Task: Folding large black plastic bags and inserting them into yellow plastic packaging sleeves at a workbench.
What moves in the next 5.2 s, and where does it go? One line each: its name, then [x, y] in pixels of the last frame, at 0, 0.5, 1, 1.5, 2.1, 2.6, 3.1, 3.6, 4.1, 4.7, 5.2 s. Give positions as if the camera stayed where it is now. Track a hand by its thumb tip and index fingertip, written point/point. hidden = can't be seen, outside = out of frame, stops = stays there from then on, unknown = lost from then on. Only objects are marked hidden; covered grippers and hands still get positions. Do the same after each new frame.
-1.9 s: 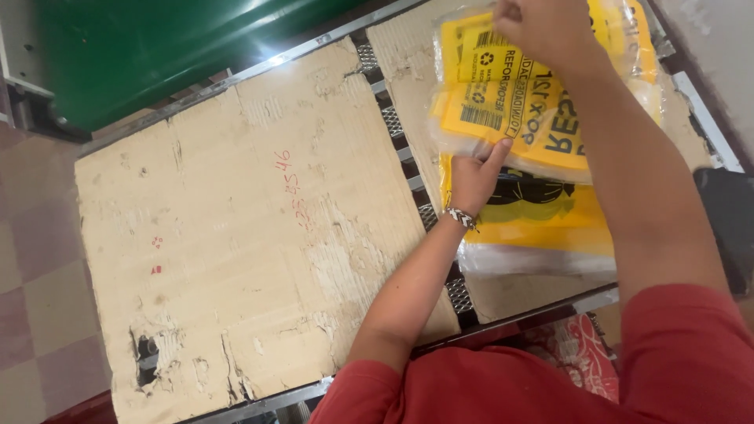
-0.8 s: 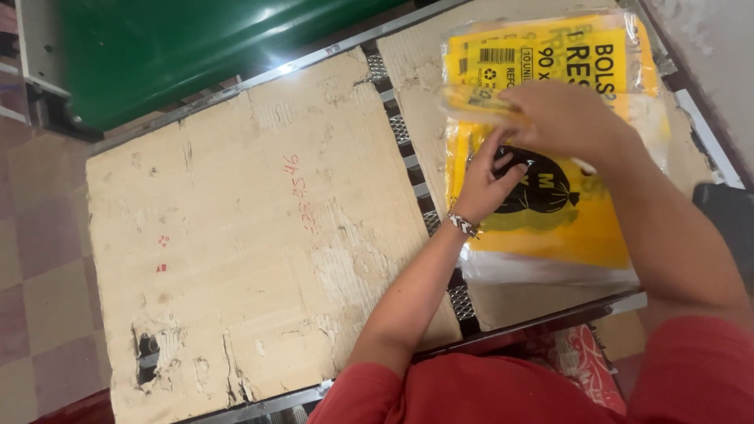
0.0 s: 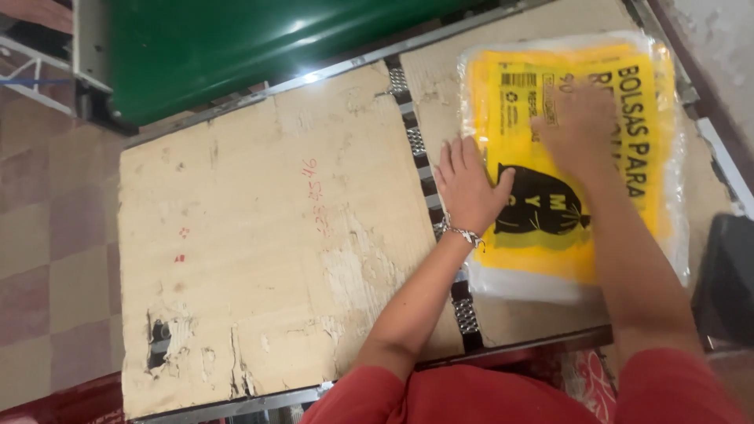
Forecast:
stack of yellow packaging sleeves: [574, 167] [572, 168] [595, 171] [595, 174] [589, 186] [588, 190] [582, 184] stops
large black plastic bag: hidden hidden hidden hidden hidden hidden hidden hidden [258, 63] [280, 302] [295, 358]
left hand: [509, 168]/[467, 135] [493, 175]/[475, 144] [516, 171]/[497, 136] [505, 184]/[492, 135] [508, 191]/[482, 139] [494, 237]/[481, 195] [383, 198]/[383, 183] [249, 110]/[266, 109] [207, 108]/[228, 121] outside outside
right hand: [536, 113]/[557, 100] [650, 109]/[685, 117] [678, 121]/[724, 116] [495, 253]/[509, 174] [493, 263]/[503, 219] [550, 230]/[547, 215] [428, 270]/[432, 241] [378, 277]/[374, 262] [397, 256]/[388, 236] [525, 274]/[483, 237] [488, 336]/[493, 284]

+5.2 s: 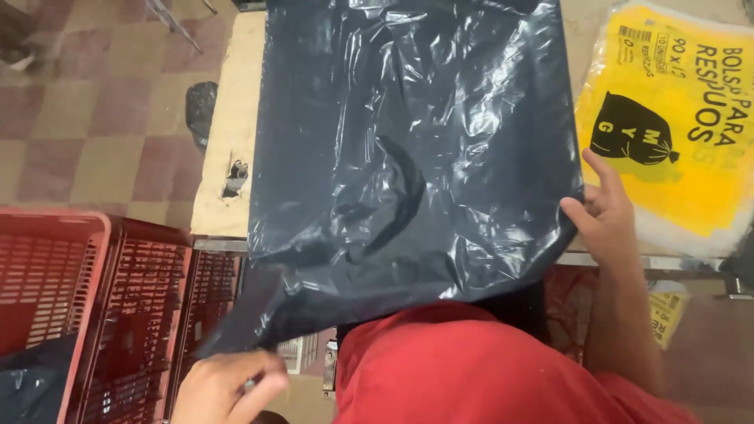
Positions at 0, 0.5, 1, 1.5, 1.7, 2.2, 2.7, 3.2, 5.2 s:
large black plastic bag: [406, 159] [409, 135] [405, 97] [410, 90] [416, 89] [368, 185] [506, 315] [688, 363] hidden
left hand: [285, 366]/[282, 375] [267, 189]/[245, 185] [275, 92]/[246, 99] [284, 64]/[269, 69] [260, 46]/[255, 50] [37, 187]/outside [388, 168]/[335, 199] [694, 326]/[682, 315] [440, 140]/[454, 117]
right hand: [565, 200]/[584, 155] [578, 214]/[585, 182] [533, 78]/[555, 69] [514, 39]/[546, 31] outside unknown

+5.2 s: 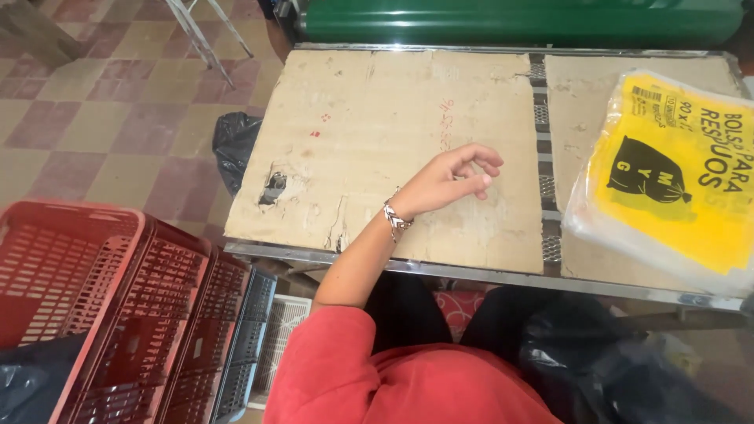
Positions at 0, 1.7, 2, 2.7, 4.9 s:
large black plastic bag: hidden [464, 143] [413, 167] [412, 191] [250, 178]
left hand: [486, 181]/[499, 161] [315, 55]/[310, 10] [274, 63]/[276, 45] [458, 286]/[472, 273] unknown

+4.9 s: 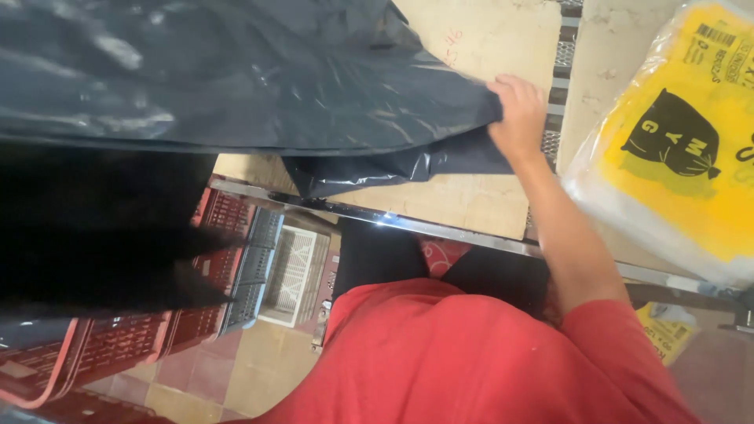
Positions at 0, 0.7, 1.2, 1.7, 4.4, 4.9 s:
large black plastic bag: [224, 106] [204, 249] [180, 421] outside [206, 304] [205, 292]

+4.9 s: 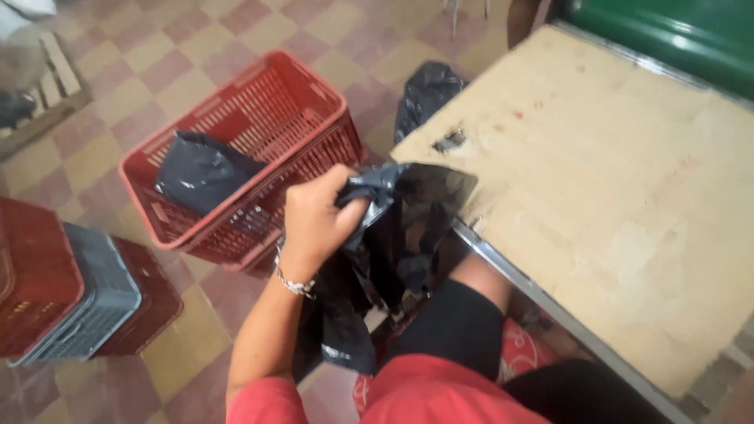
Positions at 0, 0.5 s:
large black plastic bag: [377, 241] [393, 248]
left hand: [363, 198]/[359, 188] [379, 197]/[373, 190]

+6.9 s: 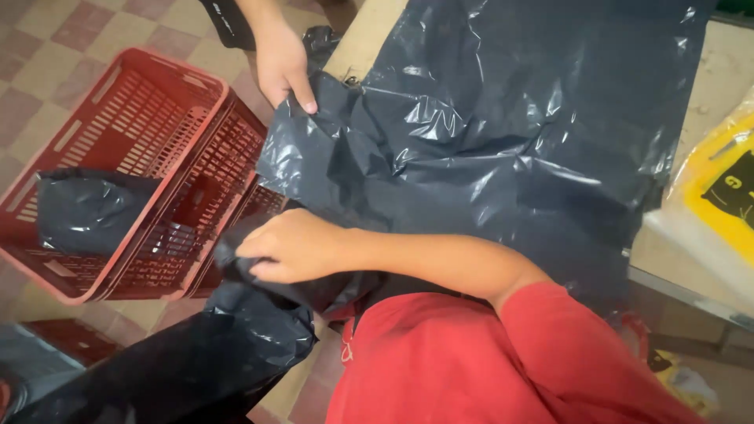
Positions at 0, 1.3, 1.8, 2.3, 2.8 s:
large black plastic bag: [212, 342] hidden hidden outside [388, 128]

